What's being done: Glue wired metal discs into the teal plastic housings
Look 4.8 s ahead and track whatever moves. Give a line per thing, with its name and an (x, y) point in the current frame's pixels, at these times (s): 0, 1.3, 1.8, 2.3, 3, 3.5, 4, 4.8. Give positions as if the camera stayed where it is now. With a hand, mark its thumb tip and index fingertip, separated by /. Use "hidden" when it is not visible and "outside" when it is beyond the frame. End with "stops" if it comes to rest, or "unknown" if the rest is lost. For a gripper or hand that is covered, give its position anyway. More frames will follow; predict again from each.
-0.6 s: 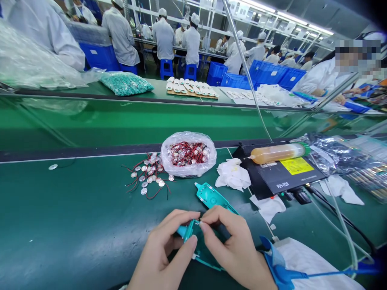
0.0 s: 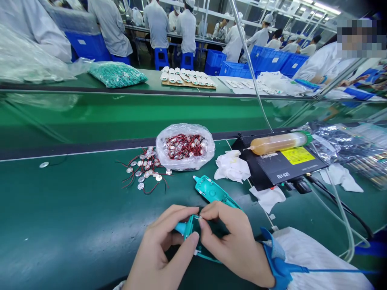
teal plastic housing shell: (206, 240) (204, 265) (204, 269) (202, 269) (197, 275) (195, 274) (194, 274) (194, 278)
right hand: (203, 221)/(203, 228) (191, 245)/(191, 248) (194, 249)/(201, 259) (191, 253)/(193, 247) (189, 256)/(201, 252) (187, 254)/(197, 251) (188, 250)/(191, 254) (187, 265)/(197, 259)

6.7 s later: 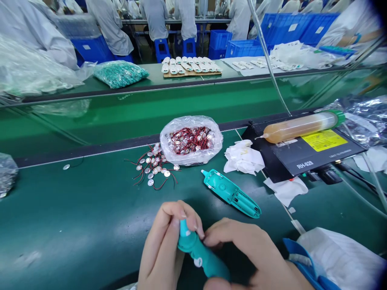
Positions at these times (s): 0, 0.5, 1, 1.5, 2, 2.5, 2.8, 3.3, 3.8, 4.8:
teal plastic housing shell: (203, 255) (221, 247) (220, 254) (220, 265) (221, 260) (226, 254) (224, 255) (203, 237) (202, 236) (210, 246)
teal plastic housing shell: (231, 193) (231, 193) (231, 193) (231, 193) (231, 193) (231, 193) (231, 193) (231, 193) (216, 195) (220, 219)
small white plastic button: hidden hidden hidden hidden hidden hidden hidden (215, 173) (210, 188) (214, 192)
left hand: (184, 215)/(188, 229) (197, 218)/(203, 208) (195, 222)/(200, 224) (190, 229)/(197, 231) (193, 224)/(200, 225) (197, 217)/(201, 219) (193, 216)/(201, 216) (182, 198)/(190, 194) (181, 192)/(189, 194) (189, 198)/(196, 198)
right hand: (205, 285)/(202, 254) (207, 207)/(200, 224) (211, 212)/(214, 229) (213, 230)/(224, 242) (214, 216)/(223, 237) (212, 206)/(221, 229) (210, 219)/(219, 230) (218, 199)/(219, 194) (222, 195)/(223, 199) (215, 207)/(224, 219)

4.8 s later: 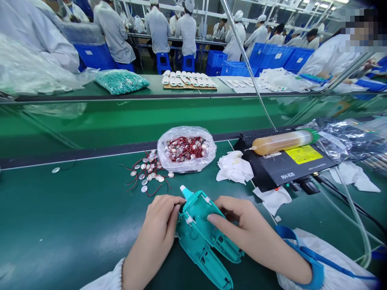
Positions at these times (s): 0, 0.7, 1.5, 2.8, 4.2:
teal plastic housing shell: (201, 254) (202, 231) stops
teal plastic housing shell: (212, 225) (208, 247) (207, 247) (210, 252) (212, 254)
small white plastic button: (207, 199) (202, 223) (203, 222) (201, 226) (206, 232)
left hand: (183, 205)/(189, 205) (194, 232)/(201, 215) (201, 245)/(206, 221) (200, 240)/(205, 225) (206, 255)/(212, 235)
right hand: (208, 214)/(216, 226) (205, 229)/(203, 219) (208, 226)/(207, 232) (204, 232)/(205, 235) (208, 237)/(208, 244)

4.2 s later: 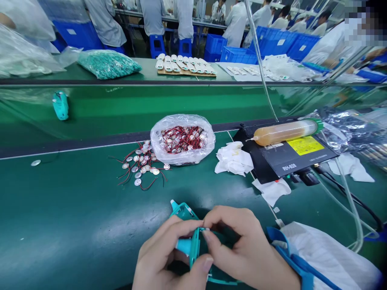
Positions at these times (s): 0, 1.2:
left hand: (204, 252)/(211, 232) (219, 263)/(205, 242)

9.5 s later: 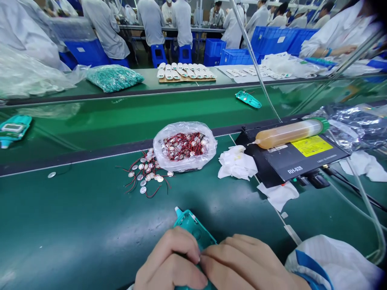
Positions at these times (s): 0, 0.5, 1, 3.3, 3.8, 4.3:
teal plastic housing shell: hidden hidden (209, 274) (210, 278) (215, 277) (217, 275)
small white plastic button: hidden hidden (207, 256) (205, 235) (208, 233) (210, 234)

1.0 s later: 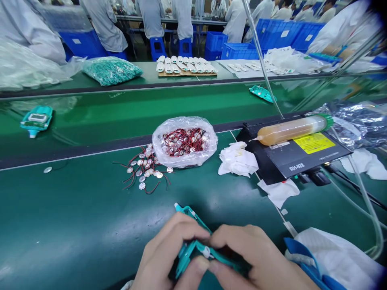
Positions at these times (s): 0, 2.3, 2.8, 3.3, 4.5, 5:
teal plastic housing shell: (209, 270) (210, 274) (215, 273) (217, 271) (217, 274) (213, 277)
small white plastic button: (207, 252) (205, 231) (207, 230) (209, 230) (204, 233) (200, 238)
right hand: (205, 257)/(209, 261) (202, 232)/(201, 235) (204, 229)/(203, 226) (208, 226)/(209, 231) (208, 237)/(209, 241) (210, 239)/(204, 248)

